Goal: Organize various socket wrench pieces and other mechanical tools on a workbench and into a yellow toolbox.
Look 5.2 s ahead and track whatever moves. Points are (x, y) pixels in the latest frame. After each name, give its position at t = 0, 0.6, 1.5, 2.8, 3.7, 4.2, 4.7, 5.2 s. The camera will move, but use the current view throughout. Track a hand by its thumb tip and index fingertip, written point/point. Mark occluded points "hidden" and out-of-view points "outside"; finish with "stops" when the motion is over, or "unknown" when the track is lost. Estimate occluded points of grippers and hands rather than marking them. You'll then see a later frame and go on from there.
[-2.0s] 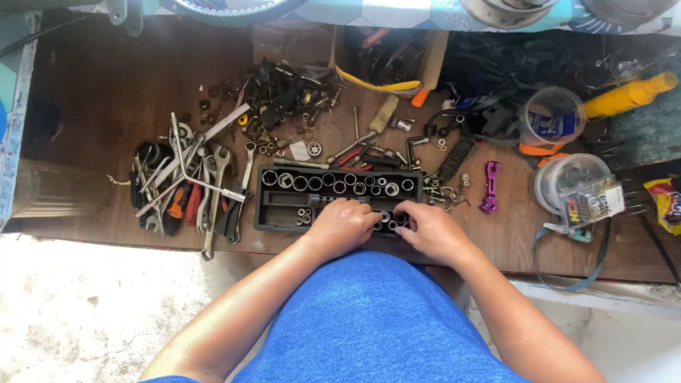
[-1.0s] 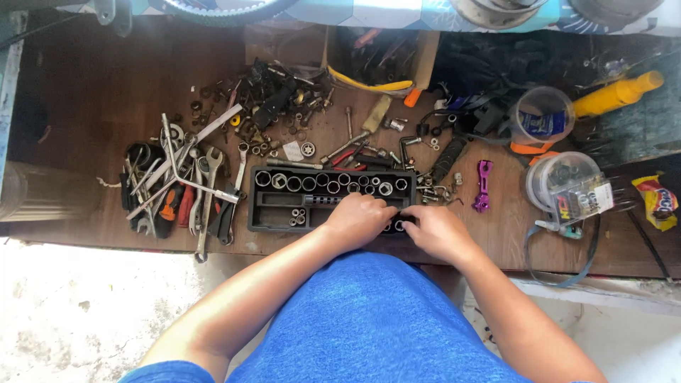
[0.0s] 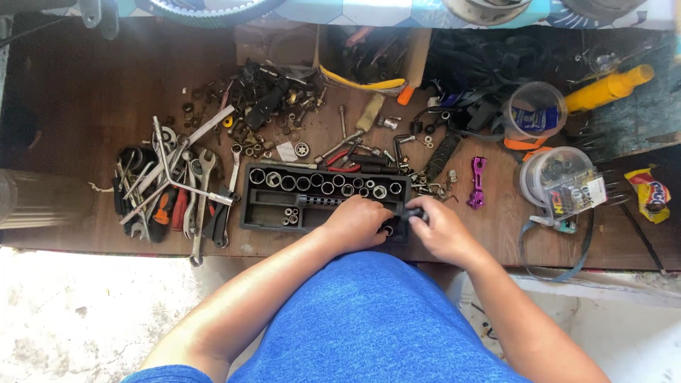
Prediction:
left hand: (384, 238)/(385, 222) (387, 235)/(386, 214) (386, 238)/(380, 221) (296, 217)/(307, 209) (309, 236)/(316, 220) (252, 231)/(246, 217) (267, 232)/(265, 224) (269, 238)/(255, 220)
right hand: (412, 220)/(411, 206) (401, 226)/(396, 214) (399, 222)/(407, 213) (421, 194)/(413, 185) (317, 243)/(311, 232) (278, 229)/(271, 220) (276, 215)/(264, 206) (268, 222)/(256, 215)

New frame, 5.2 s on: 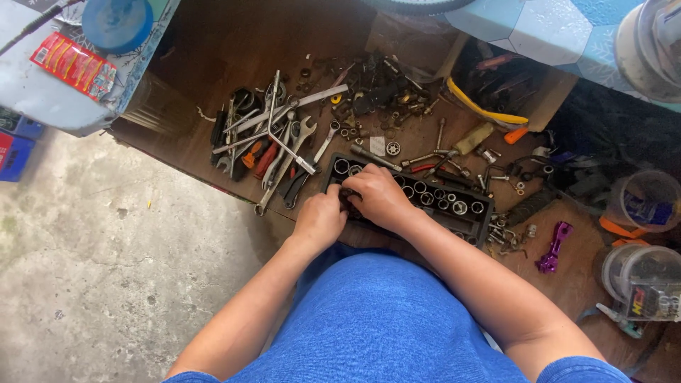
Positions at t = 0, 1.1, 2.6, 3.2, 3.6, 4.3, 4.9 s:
black socket tray: (408, 203) (403, 209) (394, 217) stops
short steel extension bar: hidden hidden hidden (455, 233) (441, 233) stops
left hand: (343, 214)/(335, 193) (356, 207)/(349, 197) (359, 218)/(342, 222) (355, 210)/(344, 210) (362, 214)/(350, 214) (378, 220)/(380, 193) (420, 205)/(434, 183)
right hand: (352, 199)/(344, 188) (511, 207)/(513, 198) (491, 233)/(502, 216) (472, 240)/(474, 234) (519, 241)/(518, 232) (519, 238)/(515, 226) (526, 208)/(535, 199)

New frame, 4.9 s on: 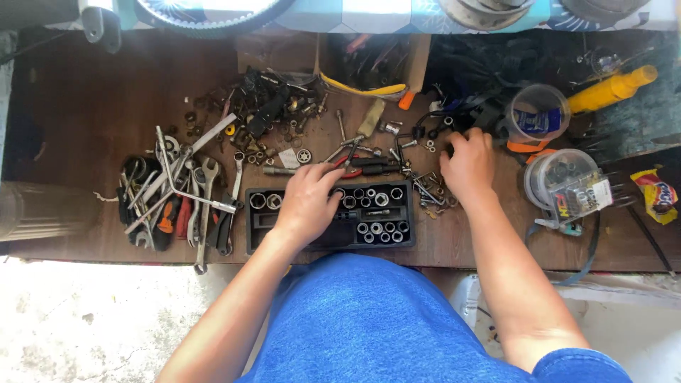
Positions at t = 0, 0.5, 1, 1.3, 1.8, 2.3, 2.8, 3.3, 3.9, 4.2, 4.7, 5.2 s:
long steel socket extension bar: (285, 171) (285, 171) (285, 171) (285, 171) (285, 171) (285, 171) (285, 171) (285, 171) (285, 171) (285, 171) (285, 171) (310, 173)
L-shaped steel socket wrench: (342, 151) (342, 151) (342, 151) (342, 151) (342, 151) (342, 151) (320, 159) (266, 116) (140, 180) hidden hidden hidden
left hand: (338, 196)/(341, 170) (349, 174)/(348, 147) (316, 164)/(305, 151) (308, 178)/(300, 160) (320, 144)/(327, 123) (323, 134)/(321, 104) (253, 203)/(249, 197) (251, 207)/(240, 187) (156, 185)/(157, 195) (166, 188)/(154, 178) (273, 172)/(276, 146) (302, 158)/(294, 138)
right hand: (444, 153)/(449, 141) (402, 140)/(406, 129) (391, 128)/(397, 116) (386, 131)/(385, 125) (368, 147)/(368, 136) (420, 178)/(424, 167) (336, 143)/(333, 141) (284, 146)/(275, 135) (304, 226)/(297, 215) (336, 205)/(342, 194) (344, 213)/(348, 203) (383, 230)/(386, 214)

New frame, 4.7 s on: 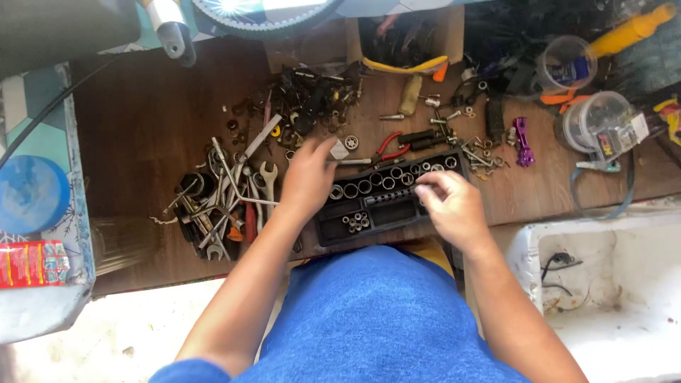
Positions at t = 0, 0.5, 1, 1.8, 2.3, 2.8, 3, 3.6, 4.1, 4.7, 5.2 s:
left hand: (335, 165)/(334, 138) (352, 148)/(342, 130) (403, 213)/(395, 202) (349, 223)/(342, 216) (352, 232)/(345, 222) (354, 229)/(344, 221) (353, 230)/(344, 223) (348, 222)/(335, 203) (391, 214)/(394, 195) (399, 208)/(396, 196) (438, 151)/(442, 124)
right hand: (418, 191)/(418, 181) (453, 201)/(453, 186) (403, 218)/(401, 204) (465, 184)/(466, 186) (468, 199)/(470, 199) (416, 162)/(408, 156) (392, 166)/(385, 158) (483, 122)/(488, 115) (467, 203)/(467, 209) (473, 155)/(461, 137) (476, 128)/(480, 127)

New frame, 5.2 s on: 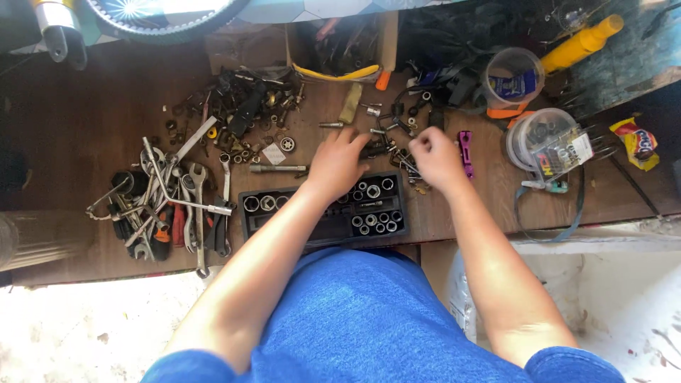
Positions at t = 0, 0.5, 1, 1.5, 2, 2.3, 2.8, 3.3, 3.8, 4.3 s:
small steel socket: hidden (407, 160) (320, 196) hidden hidden hidden hidden hidden hidden hidden
thin dark hex key: hidden hidden hidden hidden hidden hidden (390, 141) (350, 208) (322, 193) (294, 206)
left hand: (365, 163)/(368, 135) (342, 152)/(343, 134) (290, 170)/(310, 170) (269, 249)/(268, 235) (291, 228)/(281, 222) (333, 287)/(319, 276) (377, 254)/(363, 235) (328, 185)/(344, 186) (317, 181)/(331, 196) (305, 211)/(307, 195)
right hand: (416, 138)/(422, 137) (409, 164)/(412, 159) (328, 198)/(318, 174) (413, 142)/(413, 134) (378, 153)/(377, 146) (415, 137)/(409, 128) (387, 155)/(399, 149) (351, 211)/(356, 211) (393, 172)/(388, 160) (416, 153)/(414, 144)

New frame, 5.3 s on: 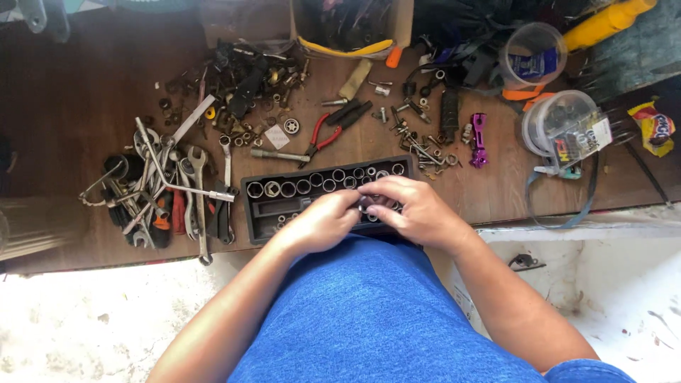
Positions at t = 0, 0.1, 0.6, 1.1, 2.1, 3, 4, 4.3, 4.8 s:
thin dark hex key: (362, 201) (371, 197) (391, 191) (382, 194) (379, 198) stops
silver hex key: (426, 154) (426, 154) (426, 154) (426, 154) (421, 153) (383, 195) stops
left hand: (357, 212)/(367, 203) (365, 211)/(372, 201) (328, 191)/(328, 174) (335, 206)/(347, 190) (366, 201)/(368, 183) (339, 213)/(337, 199) (316, 204)/(313, 191) (316, 205)/(314, 190) (362, 381)/(402, 339)
right hand: (371, 209)/(363, 189) (377, 204)/(372, 190) (413, 187)/(412, 177) (404, 191)/(405, 181) (428, 162)/(431, 154) (453, 160)/(453, 153) (416, 155)/(420, 148) (430, 146)/(431, 139) (417, 154)/(418, 149)

